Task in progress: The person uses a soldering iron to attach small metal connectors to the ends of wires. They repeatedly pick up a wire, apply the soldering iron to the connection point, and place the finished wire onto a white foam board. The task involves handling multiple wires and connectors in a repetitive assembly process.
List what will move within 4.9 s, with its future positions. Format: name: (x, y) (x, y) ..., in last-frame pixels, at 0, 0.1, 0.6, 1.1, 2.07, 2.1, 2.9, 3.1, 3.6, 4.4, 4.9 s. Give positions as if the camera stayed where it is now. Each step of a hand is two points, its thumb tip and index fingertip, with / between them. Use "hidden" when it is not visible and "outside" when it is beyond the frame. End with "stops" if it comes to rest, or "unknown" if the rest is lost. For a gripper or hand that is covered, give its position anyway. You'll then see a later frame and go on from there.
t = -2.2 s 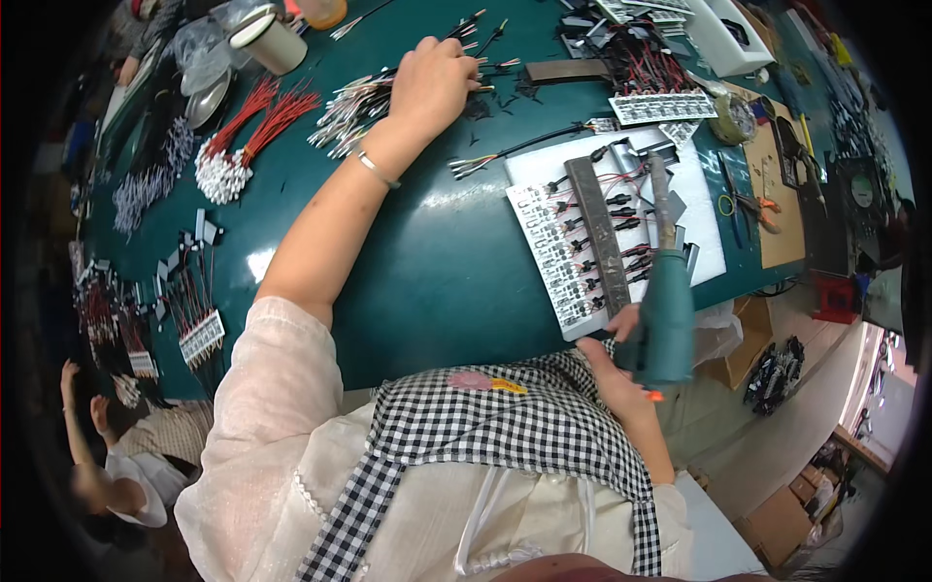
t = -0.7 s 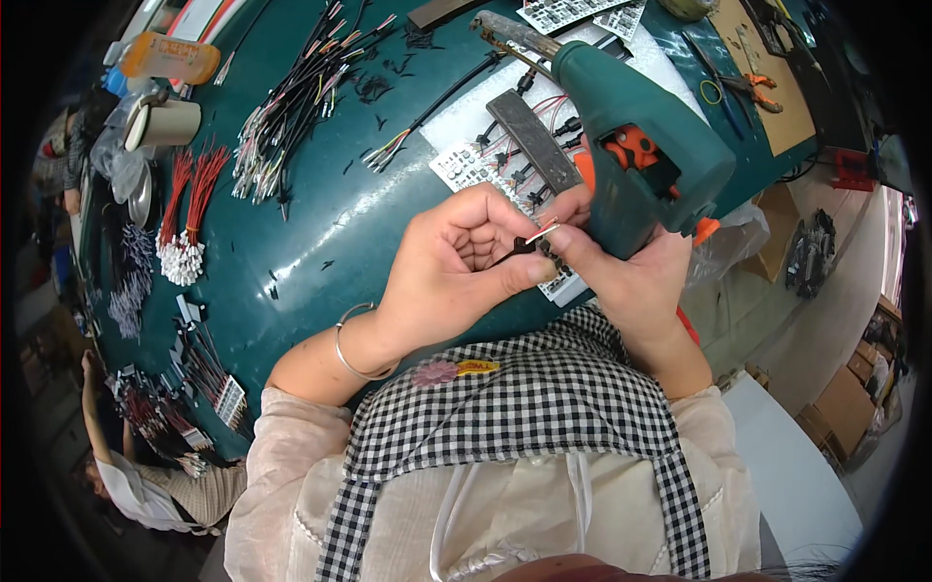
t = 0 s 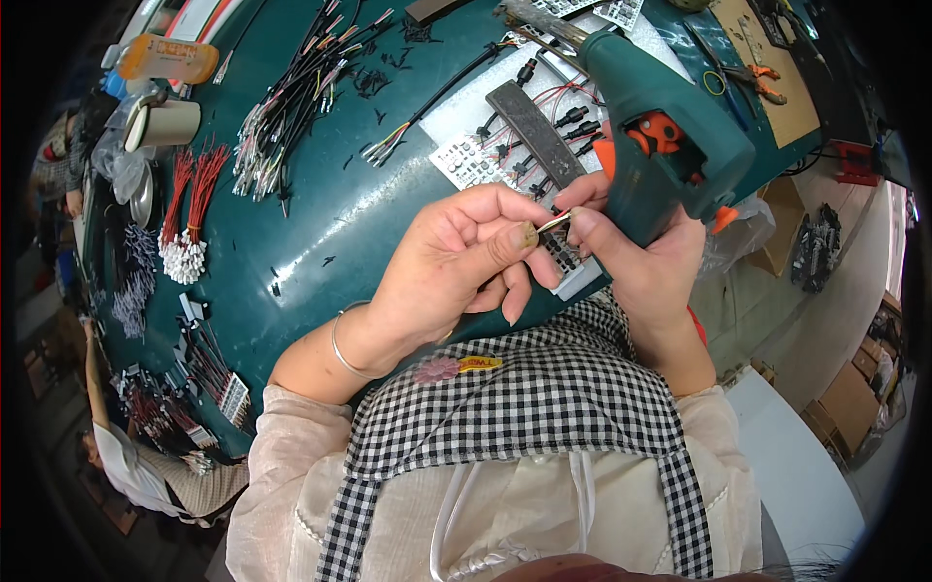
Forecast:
green soldering gun: (651, 109) (645, 114) (644, 112) (650, 131) (619, 124) (620, 124) (662, 224) (643, 213) (616, 201) (635, 176) (624, 187)
black multi-wire cable: (543, 228) (544, 228) (548, 226) (546, 231) (555, 244) (557, 244) (389, 304) (388, 308) (422, 183) stops
left hand: (527, 225)/(547, 224) (528, 223)/(547, 226) (527, 222)/(544, 228) (529, 221)/(536, 229) (542, 242)/(540, 247) (544, 243)/(541, 248) (433, 163)/(426, 180) stops
right hand: (582, 216)/(587, 175) (577, 220)/(583, 182) (570, 226)/(582, 198) (571, 239)/(586, 207) (571, 234)/(588, 200) (570, 235)/(587, 200) (638, 320)/(636, 238) (612, 315)/(615, 239) (589, 298)/(597, 242) (608, 269)/(623, 203) (604, 285)/(620, 212)

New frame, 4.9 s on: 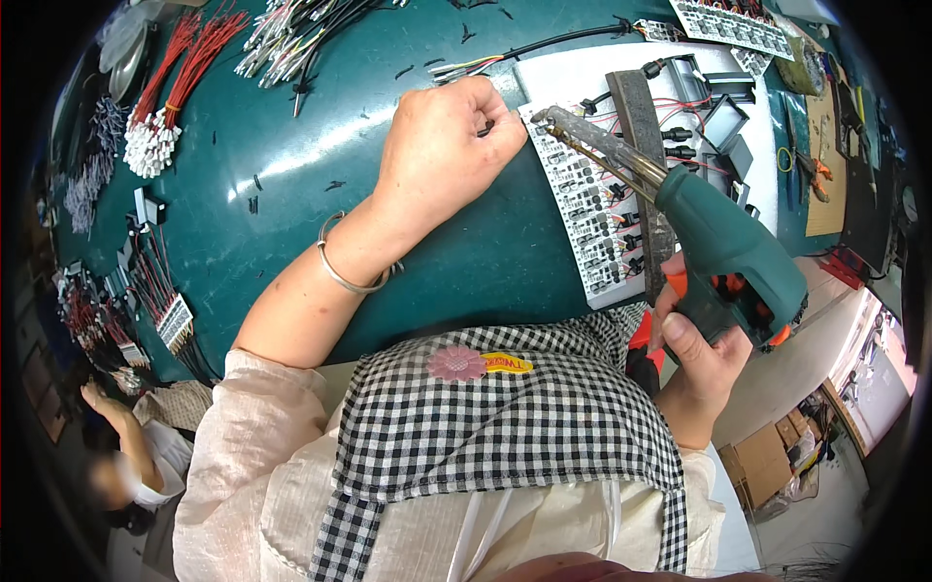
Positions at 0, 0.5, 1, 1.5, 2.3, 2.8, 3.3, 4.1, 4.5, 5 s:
green soldering gun: (714, 233) (711, 204) (708, 201) (754, 258) (701, 276) (686, 271) (680, 265) (711, 280) (672, 269) (728, 284)
black multi-wire cable: (485, 128) (489, 132) (488, 133) (488, 134) (390, 258) stops
right hand: (665, 320)/(692, 251) (677, 305)/(702, 240) (669, 308)/(694, 252) (696, 352)/(732, 257) (630, 344)/(659, 288) (619, 335)/(638, 300) (619, 329)/(632, 306) (633, 348)/(661, 292) (614, 331)/(625, 310) (648, 343)/(683, 276)

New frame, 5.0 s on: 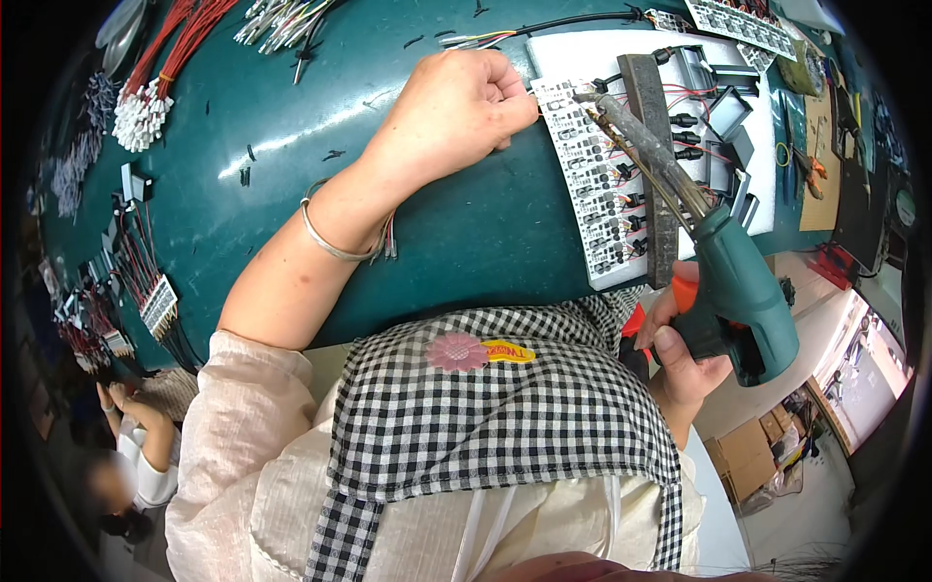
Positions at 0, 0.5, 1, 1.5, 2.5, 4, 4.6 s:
green soldering gun: (732, 268) (706, 278) (701, 278) (685, 272) (742, 265) (765, 268) (771, 220)
black multi-wire cable: (387, 236) (396, 233) (406, 237) (405, 236) (413, 212) (430, 142) (430, 142)
black multi-wire cable: hidden hidden hidden hidden hidden (366, 132) (637, 264)
left hand: (525, 104)/(512, 110) (540, 115)/(522, 121) (539, 110)/(520, 119) (537, 109)/(522, 120) (536, 127)/(524, 118) (379, 144)/(387, 107) (643, 281)/(645, 267)
right hand: (654, 324)/(686, 260) (633, 331)/(664, 271) (630, 328)/(657, 277) (616, 319)/(632, 290) (667, 321)/(691, 249) (693, 327)/(723, 254) (671, 273)/(725, 207)

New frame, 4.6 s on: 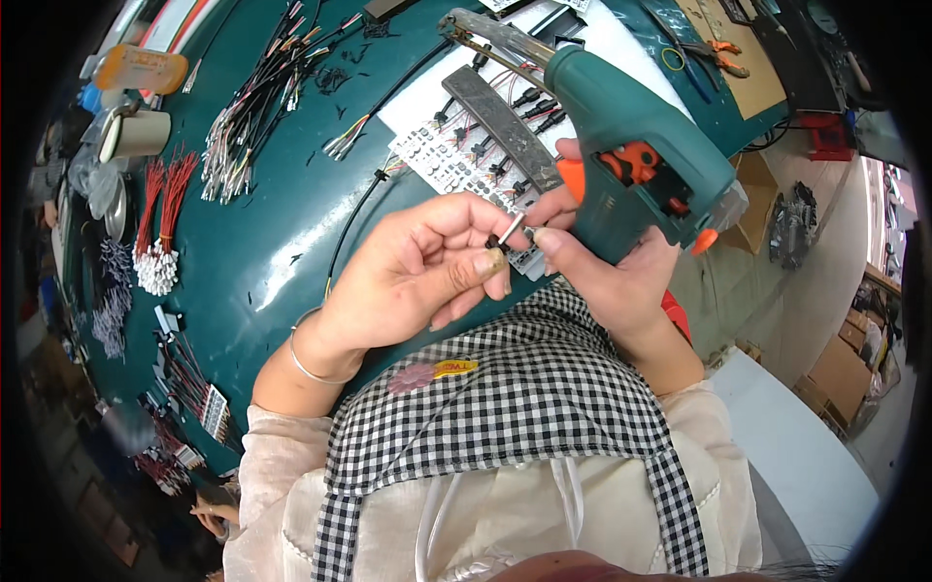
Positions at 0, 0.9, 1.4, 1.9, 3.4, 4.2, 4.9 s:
green soldering gun: (623, 124) (606, 121) (619, 121) (623, 123) (615, 118) (599, 113) (640, 183)
black multi-wire cable: (497, 242) (506, 255) (513, 254) (512, 247) (507, 234) (516, 249) (408, 168)
left hand: (500, 253)/(516, 240) (507, 266)/(522, 252) (504, 251)/(525, 253) (495, 241)/(516, 251) (483, 239)/(499, 234) (499, 257)/(498, 256) (408, 173)/(404, 187)
right hand: (547, 233)/(571, 145) (536, 235)/(552, 150) (546, 229)/(567, 143) (533, 247)/(558, 151) (521, 238)/(547, 147) (535, 226)/(546, 145) (606, 288)/(607, 209)

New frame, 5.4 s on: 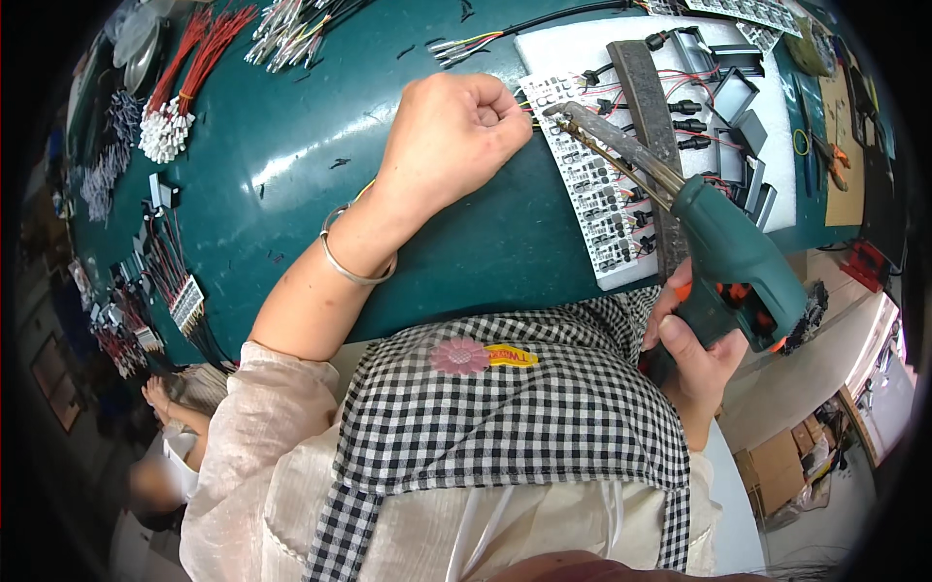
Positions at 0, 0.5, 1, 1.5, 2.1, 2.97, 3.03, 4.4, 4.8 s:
green soldering gun: (725, 237) (720, 225) (777, 220) (750, 204) (755, 202) (760, 173) (763, 173) (769, 176) (805, 247)
right hand: (661, 318)/(684, 262) (664, 300)/(692, 246) (719, 305)/(741, 229) (701, 297)/(722, 232) (702, 300)/(723, 231) (728, 277)/(740, 198) (727, 275)/(739, 200) (731, 275)/(753, 196) (740, 323)/(761, 230)

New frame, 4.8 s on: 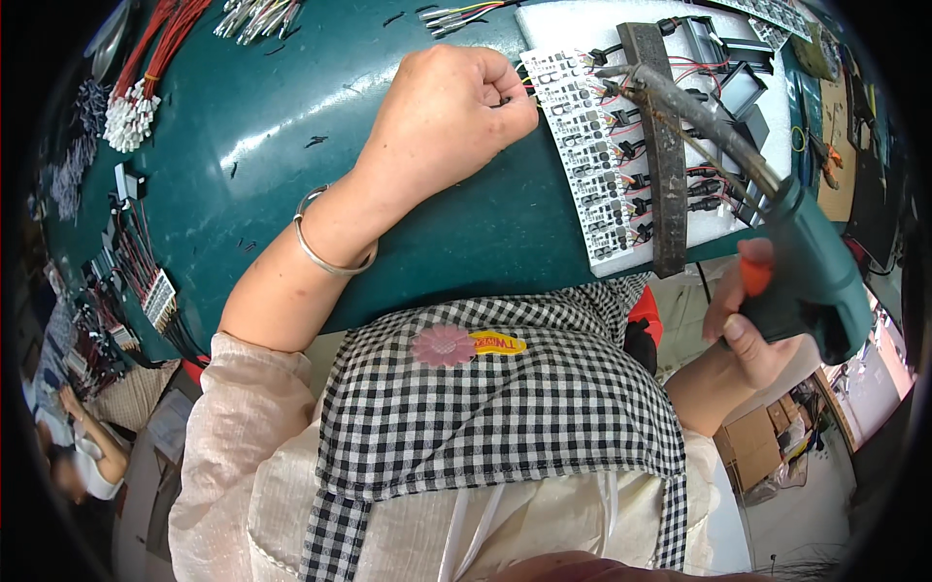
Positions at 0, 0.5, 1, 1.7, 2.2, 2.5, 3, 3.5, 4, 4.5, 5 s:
green soldering gun: (805, 247) (744, 283) (737, 280) (704, 271) (694, 269) (750, 280) (750, 291) (746, 289) (738, 290) (740, 291) (722, 286)
black multi-wire cable: (526, 86) (526, 85) (529, 81) (512, 96) (513, 98) (513, 98) (539, 109) stops
left hand: (524, 96)/(506, 103) (531, 102)/(511, 110) (524, 106)/(514, 109) (526, 107)/(514, 98) (533, 103)/(517, 103) (530, 106)/(515, 103) (534, 98)/(517, 103) (504, 113)/(527, 100) (518, 120)/(526, 103) (524, 109)/(525, 90) (516, 113)/(527, 104)
right hand: (738, 318)/(760, 224) (658, 341)/(685, 267) (650, 332)/(676, 265) (620, 319)/(645, 280) (613, 320)/(632, 294) (655, 327)/(690, 268) (657, 335)/(692, 268) (658, 338)/(690, 279) (654, 339)/(680, 275) (658, 341)/(686, 278) (638, 331)/(669, 278)

